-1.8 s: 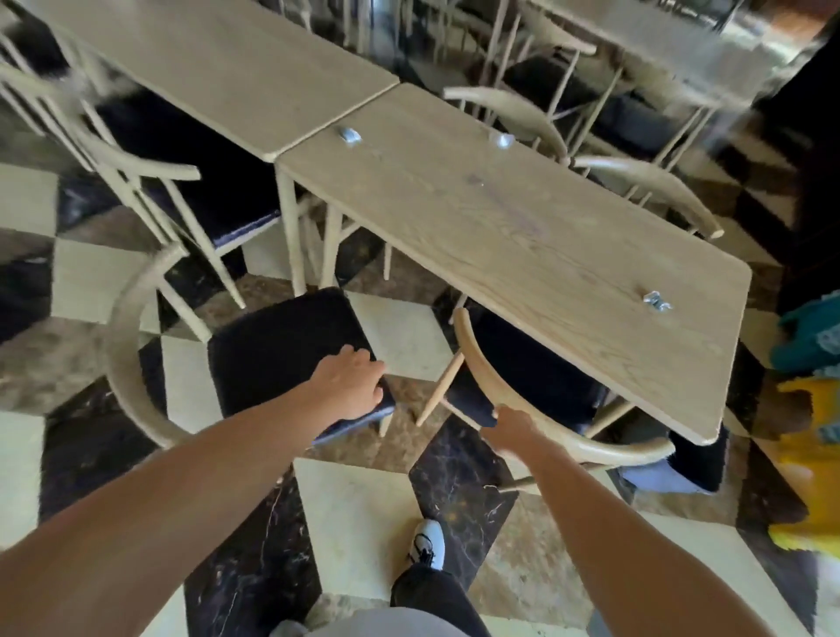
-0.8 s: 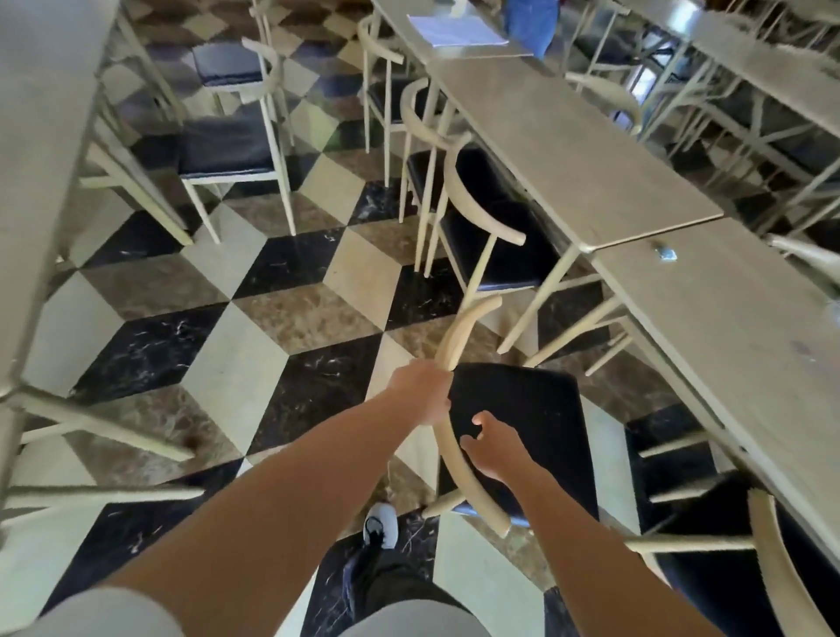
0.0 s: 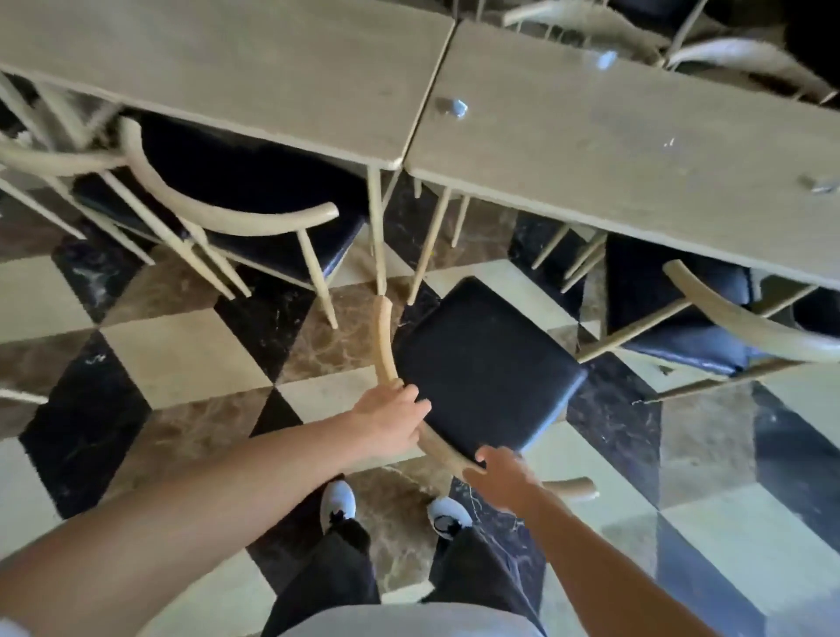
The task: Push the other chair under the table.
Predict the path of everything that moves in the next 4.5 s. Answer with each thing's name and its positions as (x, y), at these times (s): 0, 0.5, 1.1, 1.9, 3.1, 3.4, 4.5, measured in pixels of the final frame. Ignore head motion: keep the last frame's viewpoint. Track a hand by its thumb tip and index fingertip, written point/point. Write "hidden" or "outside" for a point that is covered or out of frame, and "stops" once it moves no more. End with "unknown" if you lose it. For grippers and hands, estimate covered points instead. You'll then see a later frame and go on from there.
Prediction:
wooden chair with black seat: (472, 381) (471, 381) (495, 357) (525, 292) (528, 278) (529, 266) (537, 246)
left hand: (414, 422)/(414, 409) (393, 417)/(396, 386) (434, 393)/(430, 366) (492, 320)/(472, 303) (495, 314)/(479, 297) (497, 297)/(478, 281) (512, 277)/(488, 266)
right hand: (467, 469)/(478, 458) (451, 471)/(478, 471) (498, 438)/(516, 435) (551, 352)/(561, 351) (557, 338)/(570, 337) (559, 314)/(570, 315) (572, 294)/(580, 287)

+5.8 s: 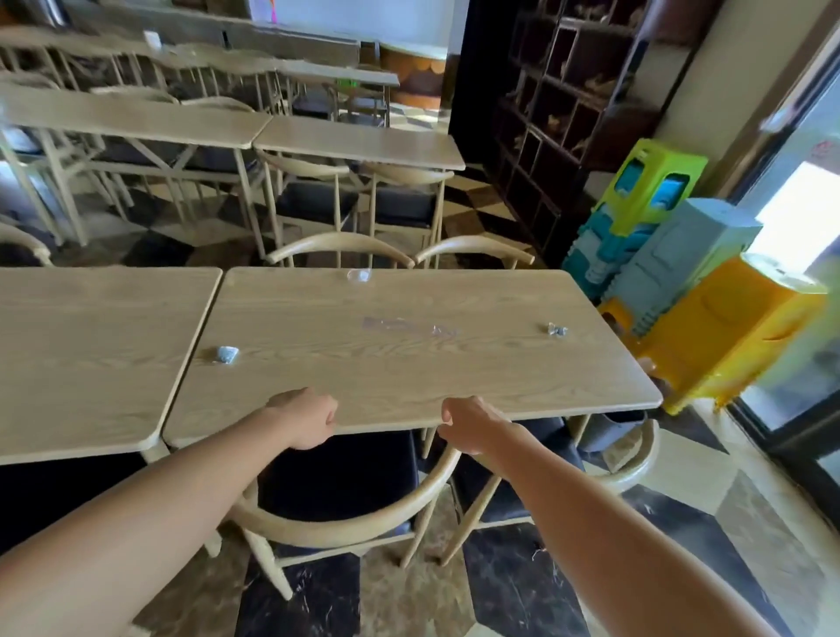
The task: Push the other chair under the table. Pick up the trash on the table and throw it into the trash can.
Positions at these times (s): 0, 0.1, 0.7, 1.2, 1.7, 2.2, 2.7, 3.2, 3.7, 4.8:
long clear plastic wrapper: (409, 327) (409, 327) (409, 327) (409, 327) (409, 327) (409, 327) (409, 327) (409, 331) (446, 358) (803, 432)
small crumpled wrapper: (556, 330) (556, 330) (556, 330) (556, 330) (556, 330) (556, 330) (556, 330) (549, 332) hidden outside
left hand: (331, 420)/(323, 428) (337, 407)/(330, 413) (341, 367)/(338, 363) (407, 317)/(404, 318) (482, 325)/(474, 324) (521, 329)/(512, 326) (463, 336)/(463, 322) (440, 341)/(438, 328) (478, 362)/(479, 356) (825, 460)/(828, 452)
right hand: (446, 422)/(445, 419) (449, 410)/(447, 404) (408, 367)/(413, 362) (462, 325)/(464, 321) (543, 345)/(546, 348) (577, 339)/(577, 341) (554, 332)/(550, 321) (547, 333)/(544, 327) (550, 369)/(542, 366) outside

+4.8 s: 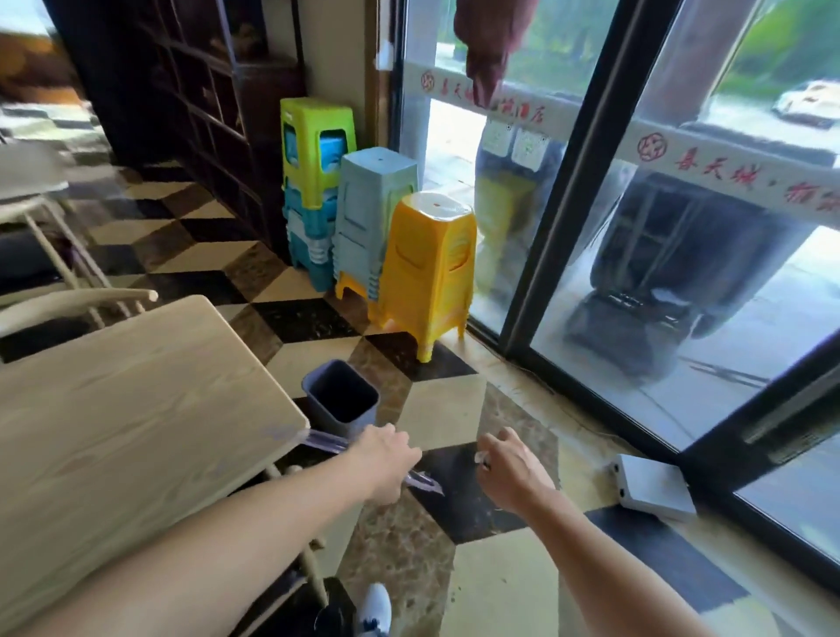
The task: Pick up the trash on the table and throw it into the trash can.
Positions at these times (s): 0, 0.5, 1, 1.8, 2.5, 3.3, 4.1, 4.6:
long clear plastic wrapper: (361, 456) (327, 340) (307, 312) (329, 349) hidden hidden hidden hidden
small crumpled wrapper: (482, 460) (430, 356) (381, 317) (359, 351) hidden hidden hidden hidden
left hand: (396, 471)/(406, 451) (366, 355)/(368, 347) (339, 322)/(341, 317) (339, 362)/(346, 356) (301, 325)/(306, 321) (233, 397)/(210, 396) outside outside
right hand: (478, 455)/(473, 442) (427, 355)/(424, 351) (382, 317)/(375, 319) (362, 350)/(357, 352) (343, 315)/(342, 318) (260, 345)/(250, 349) outside outside

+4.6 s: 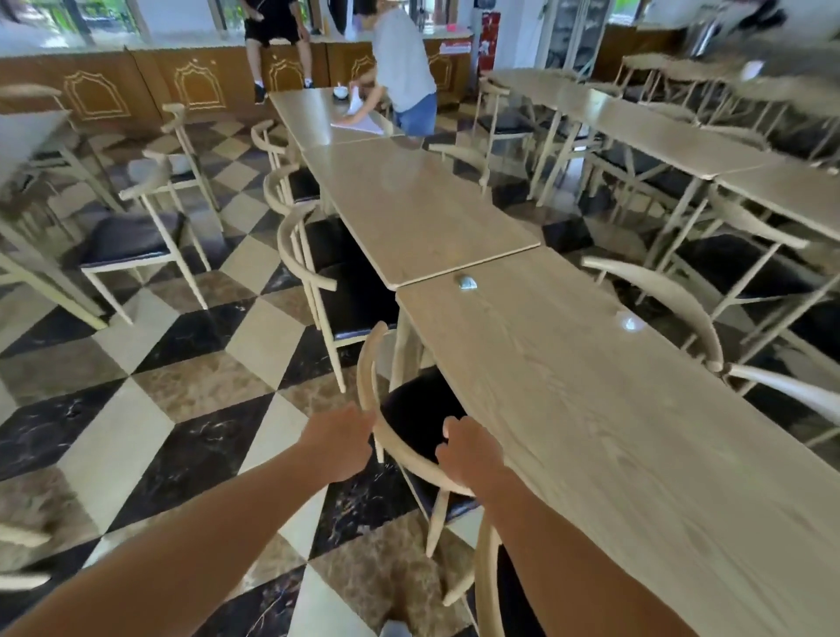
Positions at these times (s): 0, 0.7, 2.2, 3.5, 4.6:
small clear plastic cup: (629, 322) (629, 322) (520, 339) outside hidden
left hand: (362, 433)/(366, 424) (469, 309)/(475, 300) (454, 298)/(472, 295) outside unknown
right hand: (443, 438)/(447, 433) (550, 363)/(557, 363) (516, 336)/(520, 327) outside unknown

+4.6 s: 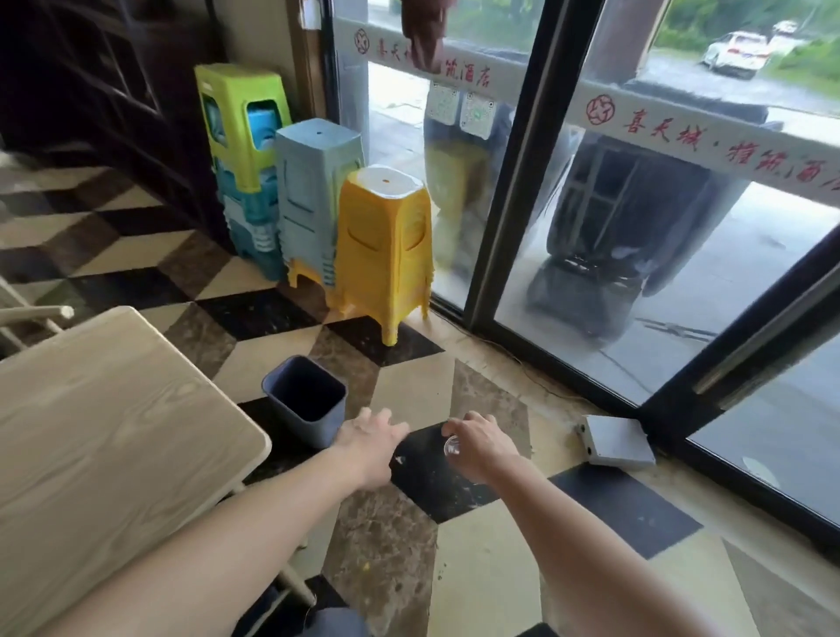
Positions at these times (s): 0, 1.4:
small clear plastic cup: (451, 447) (320, 290)
left hand: (383, 457)/(397, 432) (299, 345)/(303, 336)
right hand: (450, 445)/(442, 427) (329, 315)/(321, 318)

